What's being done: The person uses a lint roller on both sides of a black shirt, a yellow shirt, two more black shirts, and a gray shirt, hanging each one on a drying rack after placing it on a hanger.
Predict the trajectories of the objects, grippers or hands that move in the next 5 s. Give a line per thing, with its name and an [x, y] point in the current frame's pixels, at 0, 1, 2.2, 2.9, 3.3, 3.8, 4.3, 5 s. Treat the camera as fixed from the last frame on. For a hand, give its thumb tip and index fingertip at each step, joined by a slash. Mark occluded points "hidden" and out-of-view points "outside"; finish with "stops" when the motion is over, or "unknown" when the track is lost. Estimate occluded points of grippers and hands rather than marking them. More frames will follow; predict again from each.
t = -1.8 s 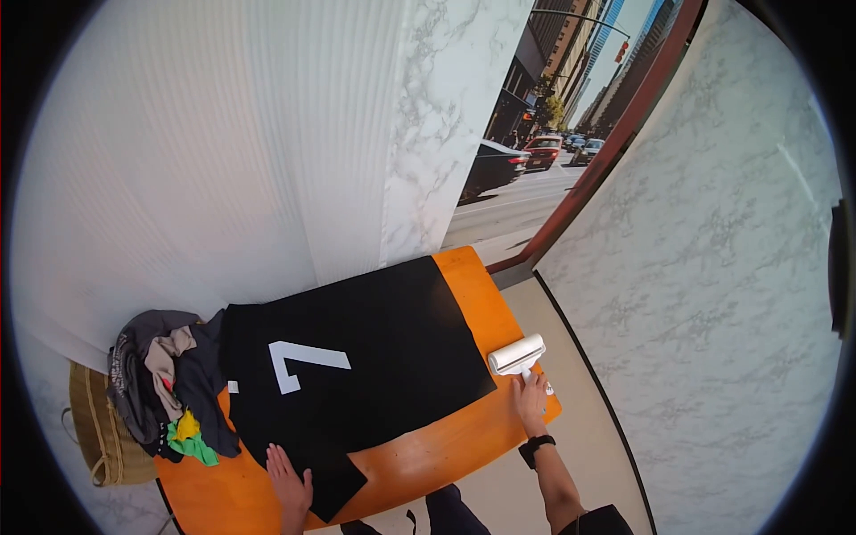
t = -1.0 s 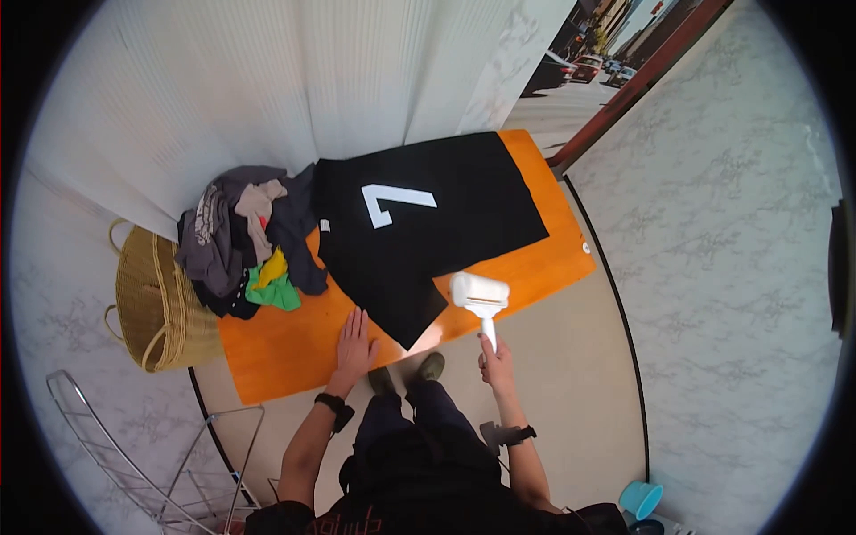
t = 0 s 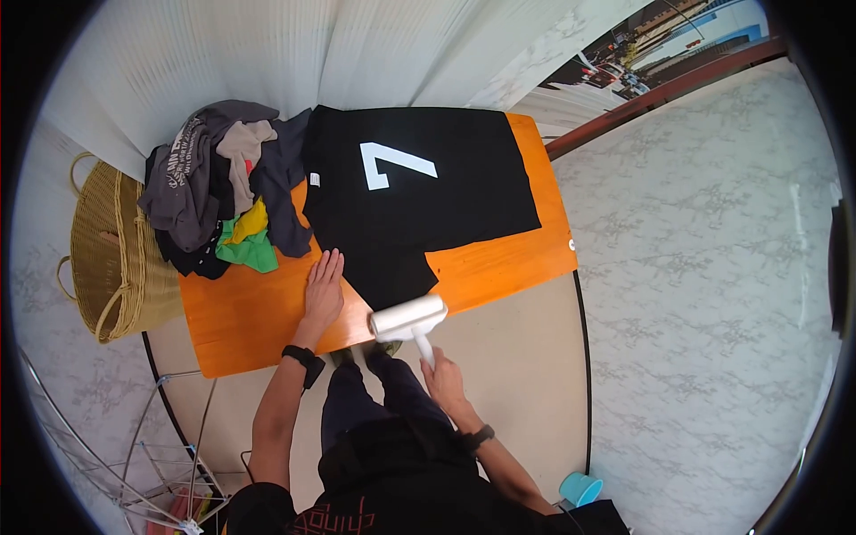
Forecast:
white lint roller: [409, 321] [392, 269] [562, 222] stops
black T-shirt with a white number 7: [415, 185] [415, 185] [415, 185] [433, 179] [569, 305] [477, 283] [433, 235] [431, 231]
left hand: [332, 284]/[341, 254] [332, 283]/[341, 254] [342, 263]/[325, 273] [350, 261]/[351, 272] [427, 524]/[428, 494] [299, 170]/[308, 171] [324, 186]/[322, 176] [367, 184]/[343, 164]
right hand: [422, 353]/[431, 345] [412, 300]/[421, 299] [560, 246]/[569, 246] [550, 203]/[552, 214] [696, 237]/[693, 237] [595, 173]/[582, 171] [517, 159]/[509, 160] [403, 134]/[404, 121]

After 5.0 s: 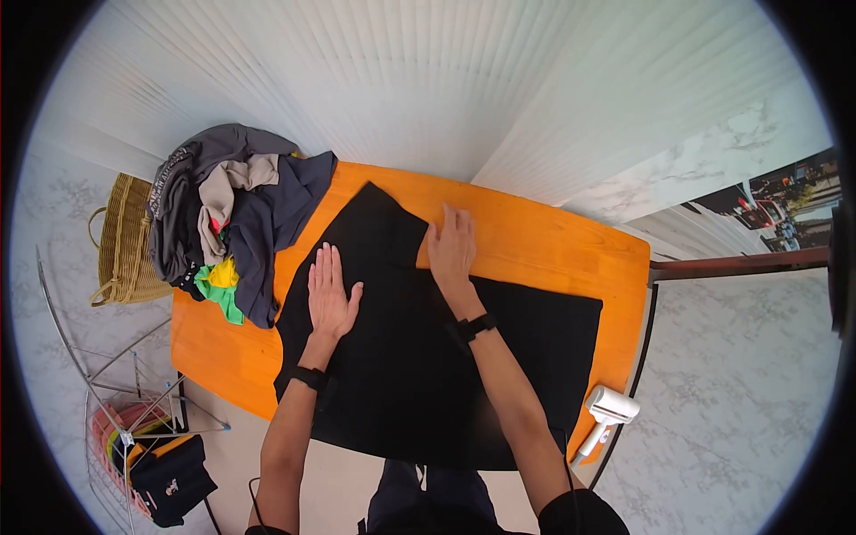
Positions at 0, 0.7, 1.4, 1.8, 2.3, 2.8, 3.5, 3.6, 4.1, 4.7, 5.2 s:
white lint roller: [610, 409] [610, 409] [610, 415] [348, 268] [363, 191] [369, 251] [441, 322] [428, 325] [385, 303] [281, 273] [484, 298]
left hand: [358, 282]/[334, 247] [341, 301]/[315, 261] [278, 325]/[262, 291] [307, 349]/[291, 300] unknown
right hand: [430, 229]/[438, 211] [559, 375]/[590, 362] [568, 451]/[576, 456] [329, 328]/[349, 308] [344, 239]/[362, 218] [357, 305]/[376, 290] [467, 375]/[484, 370] [458, 369]/[476, 367] [411, 329]/[433, 321] [311, 287]/[333, 282] [531, 320]/[540, 312]

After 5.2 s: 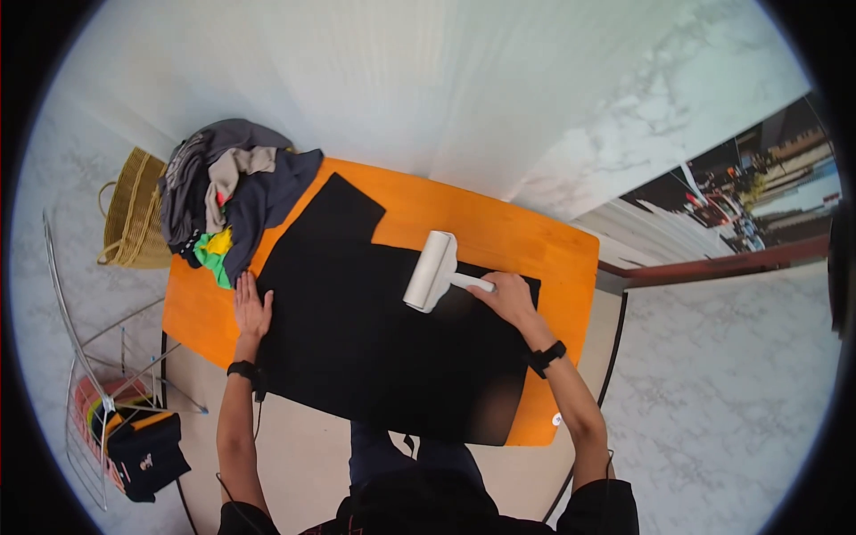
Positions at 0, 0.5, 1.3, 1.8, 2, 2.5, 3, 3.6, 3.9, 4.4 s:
white lint roller: [435, 273] [551, 315] [263, 280] [489, 283] [565, 283] [582, 282] stops
left hand: [270, 292]/[249, 271] [331, 327]/[305, 297] [359, 397]/[324, 364] [375, 353]/[360, 317] [385, 303]/[385, 272] [390, 247]/[393, 240] [388, 240]/[388, 237] [434, 289]/[432, 247] [439, 292]/[447, 249] [443, 300]/[446, 250]
right hand: [471, 288]/[482, 285] [580, 336]/[586, 333] [286, 293]/[303, 290] [494, 325]/[501, 332] [558, 317]/[559, 328] [545, 294]/[557, 284] [522, 280]/[527, 274] [470, 293]/[500, 263] [455, 304]/[483, 270] [499, 309]/[534, 286]

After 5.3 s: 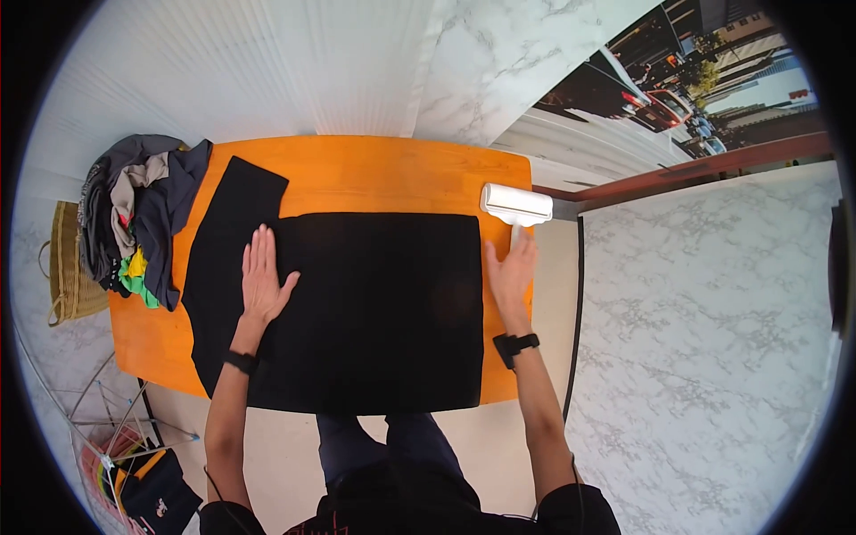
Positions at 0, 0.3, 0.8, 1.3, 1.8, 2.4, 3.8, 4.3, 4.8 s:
white lint roller: [516, 207] [517, 208] [346, 316] [195, 322] [286, 320] [507, 335] [359, 383] [505, 361] [513, 211]
left hand: [299, 271]/[271, 230] [262, 293]/[231, 263] [264, 379]/[228, 359] [266, 403]/[237, 389] [241, 378]/[205, 356] [243, 377]/[208, 351] [214, 390]/[192, 367] [248, 332]/[227, 303] [256, 253]/[239, 224]
right hand: [485, 243]/[519, 225] [509, 233]/[526, 226] [375, 338]/[383, 323] [212, 325]/[220, 318] [310, 329]/[316, 320] [529, 349]/[527, 341] [378, 401]/[385, 389] [519, 383]/[521, 376] [503, 241]/[517, 240]

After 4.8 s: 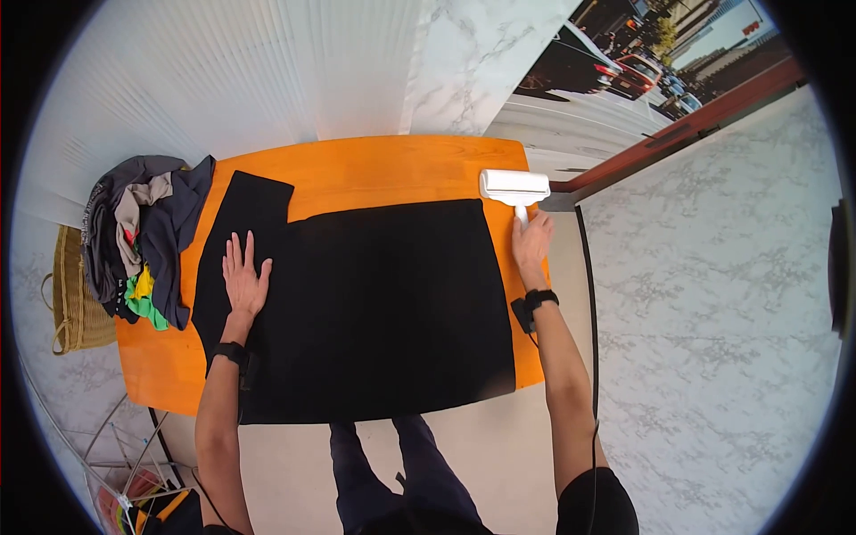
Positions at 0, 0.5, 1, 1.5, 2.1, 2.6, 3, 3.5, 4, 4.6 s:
white lint roller: [515, 190] [515, 187] [515, 187] [515, 187] [515, 187] [515, 187] [515, 187] [515, 187] [520, 185] [266, 349]
black T-shirt with a white number 7: [354, 308] [349, 307] [352, 280] [350, 286] [345, 282] [341, 268] stops
left hand: [268, 259]/[248, 232] [260, 234]/[243, 207] [260, 204]/[244, 179] [271, 163]/[259, 149] [260, 180]/[244, 158] [274, 255]/[252, 220] unknown

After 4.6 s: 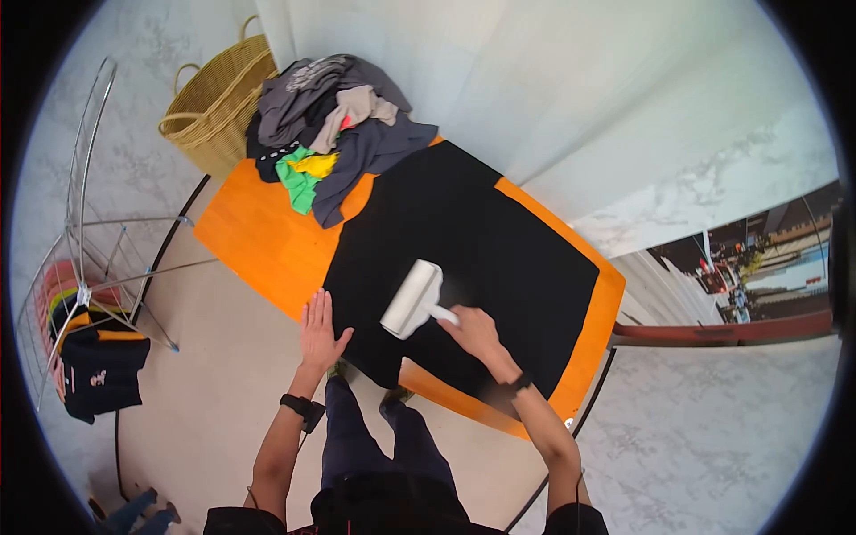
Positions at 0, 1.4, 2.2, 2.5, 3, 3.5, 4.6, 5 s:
white lint roller: [416, 301] [571, 410] [356, 278] [367, 288] [530, 405] [568, 425] [432, 172] [414, 194]
left hand: [349, 329]/[325, 292] [354, 326]/[343, 290] [345, 338]/[314, 298] [346, 338]/[320, 297] [346, 337]/[337, 302] [345, 337]/[337, 301] [323, 325]/[339, 290] [317, 314]/[332, 278]
right hand: [443, 320]/[453, 318] [580, 422]/[583, 421] [380, 294]/[391, 291] [396, 305]/[406, 305] [542, 421]/[548, 418] [560, 447]/[564, 448] [414, 201]/[429, 203] [399, 230]/[414, 228]

